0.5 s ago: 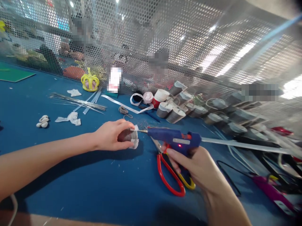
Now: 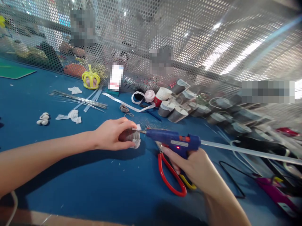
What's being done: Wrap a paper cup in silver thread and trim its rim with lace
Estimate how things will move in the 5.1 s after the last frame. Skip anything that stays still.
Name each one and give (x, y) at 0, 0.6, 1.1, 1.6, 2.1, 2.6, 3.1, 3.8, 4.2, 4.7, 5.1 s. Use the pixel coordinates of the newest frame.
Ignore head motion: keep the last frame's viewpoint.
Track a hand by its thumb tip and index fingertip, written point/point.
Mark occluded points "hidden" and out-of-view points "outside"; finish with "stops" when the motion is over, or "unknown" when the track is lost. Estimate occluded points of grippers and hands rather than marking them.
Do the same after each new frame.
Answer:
left hand: (133, 144)/(136, 129) (133, 144)/(137, 129) (134, 144)/(137, 128) (136, 144)/(137, 129) (137, 141)/(135, 128) (136, 141)/(136, 128) (136, 141)/(135, 128) stops
right hand: (160, 148)/(168, 159) (160, 147)/(174, 164) (161, 147)/(180, 169) (162, 149)/(180, 170) (162, 148)/(179, 170) (161, 149)/(179, 170) (163, 149)/(180, 170) (164, 149)/(184, 174) (162, 149)/(179, 171) (164, 148)/(182, 171) (164, 148)/(179, 168)

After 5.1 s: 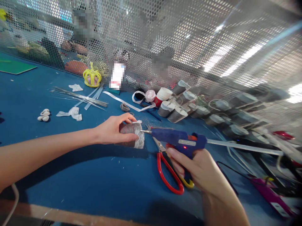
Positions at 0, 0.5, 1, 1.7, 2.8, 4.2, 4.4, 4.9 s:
blue hot glue gun: (181, 140) (177, 138) (179, 138) (183, 134) (179, 136) (176, 139) stops
left hand: (137, 137)/(136, 124) (137, 141)/(136, 126) (137, 141)/(137, 127) (135, 145)/(138, 124) (135, 143)/(136, 121) (136, 143)/(135, 124) (136, 144)/(135, 124) (136, 141)/(134, 123)
right hand: (164, 146)/(178, 166) (163, 145)/(177, 166) (164, 147)/(172, 162) (169, 141)/(166, 147) (166, 143)/(164, 148) (162, 146)/(161, 151) (160, 146)/(158, 152) (161, 148)/(161, 155)

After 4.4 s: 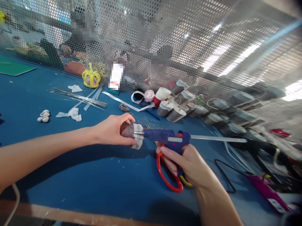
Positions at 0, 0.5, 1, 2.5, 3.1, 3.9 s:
thread-wrapped paper cup with lace trim: (132, 134) (132, 133) (132, 133) (130, 133) (135, 135) (135, 129)
blue hot glue gun: (170, 138) (172, 138) (170, 138) (183, 134) (182, 136) hidden
left hand: (135, 143)/(134, 124) (135, 140)/(133, 123) (136, 140)/(133, 124) (136, 137)/(135, 127) (127, 142)/(141, 138) (134, 134)/(136, 125)
right hand: (158, 145)/(157, 151) (159, 146)/(160, 154) (159, 144)/(157, 150) (167, 139)/(166, 145) (166, 140)/(163, 145) unknown

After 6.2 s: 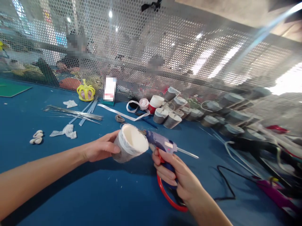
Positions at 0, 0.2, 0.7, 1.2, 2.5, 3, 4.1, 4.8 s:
blue hot glue gun: (162, 143) (167, 144) (170, 144) (166, 144) (164, 143) (161, 147) (173, 147) (168, 147)
right hand: (158, 150)/(156, 160) (156, 149)/(155, 161) (161, 148)/(160, 161) (156, 149)/(157, 162) (158, 149)/(157, 159) (151, 151)/(153, 163) (157, 151)/(158, 162) (155, 152)/(159, 165)

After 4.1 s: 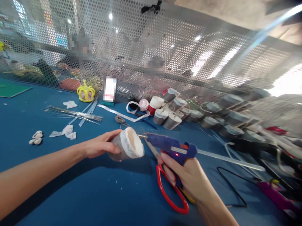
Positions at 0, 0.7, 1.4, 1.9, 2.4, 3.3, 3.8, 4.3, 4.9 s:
thread-wrapped paper cup with lace trim: (126, 144) (126, 148) (128, 139) (127, 141) (129, 143) (128, 143) (127, 138) stops
blue hot glue gun: (173, 148) (168, 148) (169, 144) (167, 149) (165, 143) (168, 148) (167, 145) (171, 152) (168, 152)
left hand: (121, 153)/(132, 137) (121, 153)/(132, 142) (128, 158)/(132, 133) (129, 158)/(131, 136) (128, 162)/(133, 136) (128, 161)/(133, 135) (129, 155)/(129, 129) (130, 152)/(126, 128) (128, 151)/(127, 128)
right hand: (157, 151)/(159, 163) (156, 153)/(159, 166) (162, 149)/(159, 160) (155, 154)/(157, 165) (159, 149)/(158, 160) (156, 152)/(158, 164) (155, 150)/(156, 163) (157, 158)/(163, 172) (159, 162)/(154, 156)

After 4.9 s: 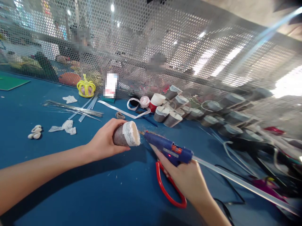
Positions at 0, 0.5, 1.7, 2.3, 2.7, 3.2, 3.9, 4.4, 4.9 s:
thread-wrapped paper cup with lace trim: (126, 134) (125, 133) (128, 131) (127, 134) (128, 135) (127, 134) (129, 140) (129, 142) (129, 157)
blue hot glue gun: (170, 149) (170, 150) (168, 140) (165, 147) (172, 141) (167, 143) (174, 146) (171, 149) (173, 151)
left hand: (129, 148)/(129, 124) (127, 143)/(128, 122) (133, 149)/(128, 122) (130, 148)/(127, 125) (131, 154)/(124, 125) (132, 151)/(126, 123) (131, 161)/(132, 131) (129, 163)/(134, 136) (122, 182)/(139, 157)
right hand: (160, 159)/(155, 153) (160, 160)/(156, 152) (161, 146)/(158, 156) (152, 150)/(156, 165) (162, 145)/(159, 157) (154, 147)/(153, 159) (158, 149)/(158, 159) (158, 156)/(170, 174) (159, 158)/(167, 172)

